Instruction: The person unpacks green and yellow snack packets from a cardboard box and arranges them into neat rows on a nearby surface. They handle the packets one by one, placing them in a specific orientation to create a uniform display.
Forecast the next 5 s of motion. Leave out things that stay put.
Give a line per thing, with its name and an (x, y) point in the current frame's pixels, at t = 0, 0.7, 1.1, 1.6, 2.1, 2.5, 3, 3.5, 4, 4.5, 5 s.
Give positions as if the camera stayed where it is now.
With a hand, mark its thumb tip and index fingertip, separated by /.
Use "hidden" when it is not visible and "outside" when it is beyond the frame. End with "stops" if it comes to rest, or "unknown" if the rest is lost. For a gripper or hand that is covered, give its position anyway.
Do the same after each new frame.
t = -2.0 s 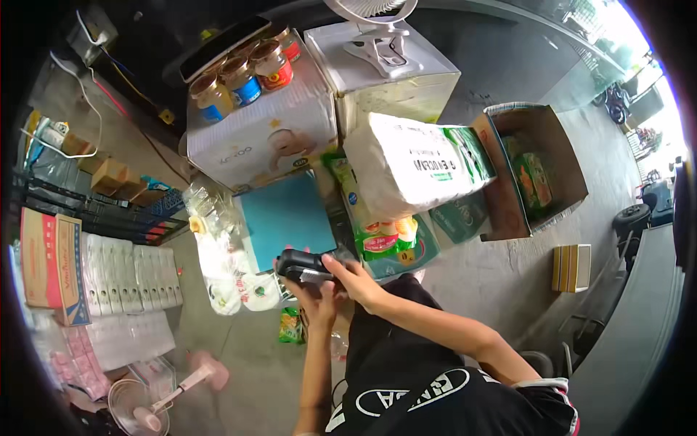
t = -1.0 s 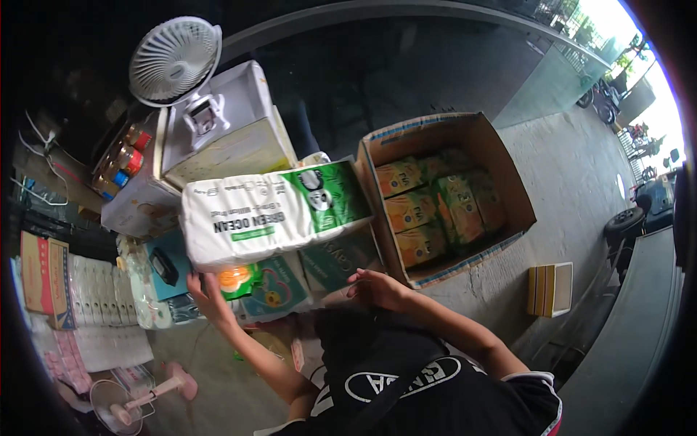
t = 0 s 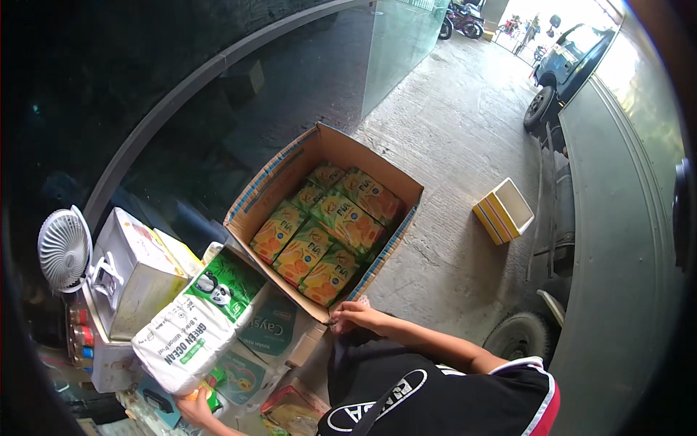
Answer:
puffy green Pia snack bag: (205, 390) (178, 414) (183, 422) (212, 423) (258, 274) (310, 277) (294, 250) (309, 259) stops
left hand: (201, 392)/(176, 393) (201, 423)/(176, 433) (200, 435)/outside (240, 431)/outside (282, 342)/(255, 331) (304, 283)/(284, 279) (297, 255)/(275, 256) (328, 263)/(298, 266) (334, 262)/(292, 265) (334, 263)/(292, 271) (333, 264)/(289, 270)
right hand: (336, 312)/(333, 318) (323, 316)/(326, 320) (325, 317)/(327, 318) (257, 397)/(244, 369) (306, 309)/(293, 274) (343, 297)/(342, 270) (328, 270)/(329, 253) (342, 274)/(338, 258) stops

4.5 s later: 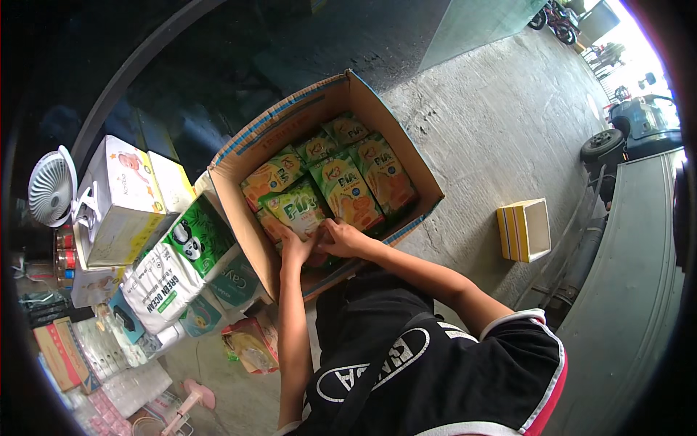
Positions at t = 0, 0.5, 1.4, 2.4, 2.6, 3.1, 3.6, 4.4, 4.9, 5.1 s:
Green Ocean toilet paper pack: (180, 265) (180, 265) (180, 265) (177, 272) (186, 306) (218, 302) (336, 205) (344, 207) (332, 219) (329, 218)
puffy green Pia snack bag: (298, 215) (298, 215) (307, 227) (283, 203) stops
left hand: (321, 232)/(278, 223) (320, 232)/(274, 222) (256, 301)/(252, 298) (170, 303)/(176, 288) (178, 338)/(176, 319) (211, 372)/(206, 334) (312, 254)/(294, 232) (285, 216)/(273, 222) (201, 252)/(198, 243) (161, 277)/(154, 276)
right hand: (321, 248)/(323, 227) (320, 246)/(322, 226) (321, 248)/(322, 240) (266, 299)/(276, 292) (255, 298)/(267, 272) (315, 258)/(326, 210) (418, 155)/(417, 132) (327, 231)/(311, 190) (307, 269)/(304, 228) (286, 283)/(277, 247)

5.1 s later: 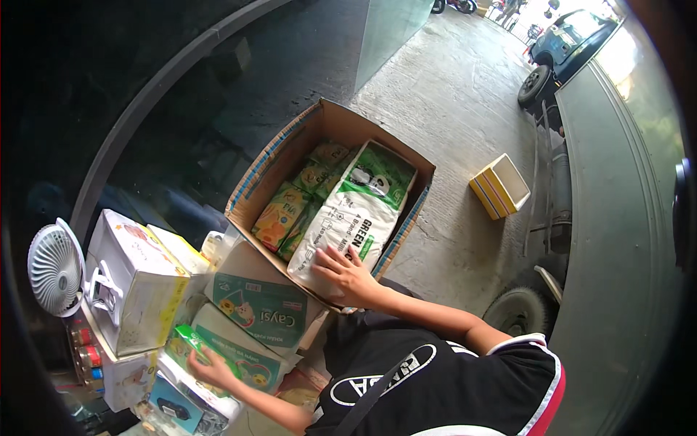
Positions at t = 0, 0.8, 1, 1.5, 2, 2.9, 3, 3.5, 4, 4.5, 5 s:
Green Ocean toilet paper pack: (354, 218) (351, 224) (352, 222) (352, 221) (350, 224) (350, 226) (348, 226) (346, 231) (353, 208) (370, 235) (369, 231)
puffy green Pia snack bag: (301, 229) (301, 229) (301, 229) (301, 229) (301, 229) (301, 229) (301, 229) (301, 229) (301, 229) (297, 248) (312, 244)
green and yellow Pia snack packet: (202, 354) (202, 358) (201, 357) (202, 356) (209, 355) (249, 323) (250, 313) (258, 304) (259, 303) (262, 307) (269, 311)
left hand: (202, 349)/(194, 351) (209, 359)/(205, 369) (210, 355)/(211, 361) (212, 354)/(213, 361) (218, 351)/(219, 354) (276, 309)/(274, 312) (282, 302)/(278, 305) (284, 318)/(272, 334) (296, 321)/(291, 325) (294, 326)/(292, 321) (297, 335)/(296, 338)
right hand: (334, 298)/(315, 265) (331, 295)/(323, 280) (331, 296)/(323, 279) (331, 295)/(324, 280) (331, 292)/(323, 275) (296, 250)/(290, 254) (297, 251)/(292, 257) (292, 246)/(303, 248) (304, 225)/(313, 220) (334, 266)/(339, 258) (346, 242)/(348, 239)

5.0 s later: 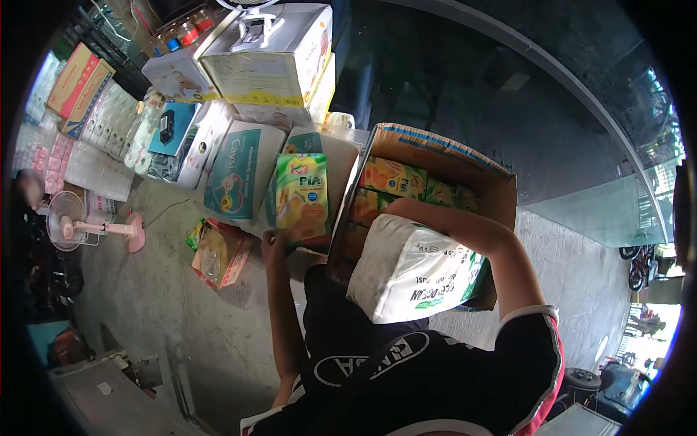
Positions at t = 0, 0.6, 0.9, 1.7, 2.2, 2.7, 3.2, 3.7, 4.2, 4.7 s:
Green Ocean toilet paper pack: (417, 269) (436, 293) (432, 296) (423, 295) (405, 261) (415, 245) (418, 256) (415, 254) (416, 252) (414, 247)
puffy green Pia snack bag: (383, 219) (404, 241) (404, 232) (394, 232) (401, 212) stops
green and yellow Pia snack packet: (302, 196) (381, 214) (365, 221) (359, 216) (367, 202) stops
left hand: (286, 231)/(282, 230) (375, 242)/(350, 226) (371, 264)/(351, 243) (377, 243)/(362, 214) (342, 269)/(333, 247) (381, 261)/(385, 232) (397, 212)/(391, 193) (384, 193)/(376, 213) (368, 189)/(371, 202) (396, 198)/(392, 201)
right hand: (397, 251)/(399, 252) (423, 270)/(418, 270) (419, 273)/(415, 269) (406, 265)/(410, 252) (421, 194)/(411, 177) (471, 214)/(476, 200) (467, 232)/(470, 234) (474, 235)/(475, 230) (491, 229)/(502, 235) (494, 234)/(505, 240)

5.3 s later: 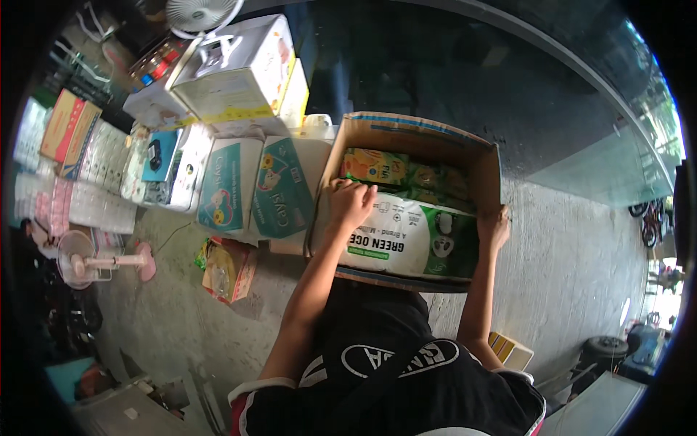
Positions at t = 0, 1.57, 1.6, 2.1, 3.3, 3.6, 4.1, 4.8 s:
Green Ocean toilet paper pack: (403, 238) (340, 240) (328, 236) (258, 143) (242, 150) (243, 150) stops
left hand: (375, 188)/(365, 199) (255, 276)/(252, 194) (248, 269)/(241, 190) (206, 185)/(203, 168) (206, 244)/(206, 239) (203, 204)/(199, 191) (227, 149)/(215, 134) (204, 167)/(209, 171)
right hand: (486, 207)/(499, 210) (357, 267)/(326, 211) (350, 264)/(314, 209) (230, 148)/(226, 122) (264, 208)/(258, 187) (271, 181)/(264, 148) (278, 191)/(268, 160) (266, 186)/(253, 151)

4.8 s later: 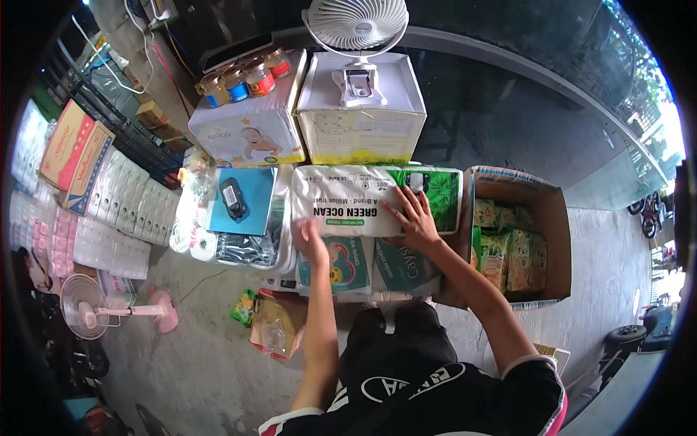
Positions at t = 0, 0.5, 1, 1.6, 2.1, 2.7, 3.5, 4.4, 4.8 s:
puffy green Pia snack bag: (493, 259) (493, 259) (493, 259) (493, 259) (493, 259) (480, 256) (478, 265) (523, 239) (393, 268)
left hand: (309, 220)/(312, 225) (340, 227)/(350, 240) (320, 311)/(325, 305) (316, 270)/(322, 265) (315, 282)/(315, 277) (492, 271)/(485, 270) (482, 261)/(477, 252) (488, 285)/(467, 245) (355, 283)/(350, 267)
right hand: (391, 240)/(384, 203) (392, 238)/(381, 206) (389, 241)/(380, 210) (389, 241)/(377, 200) (402, 258)/(392, 235) (484, 273)/(490, 275) (483, 271)/(495, 262) (547, 247)/(544, 260) (415, 297)/(412, 309)

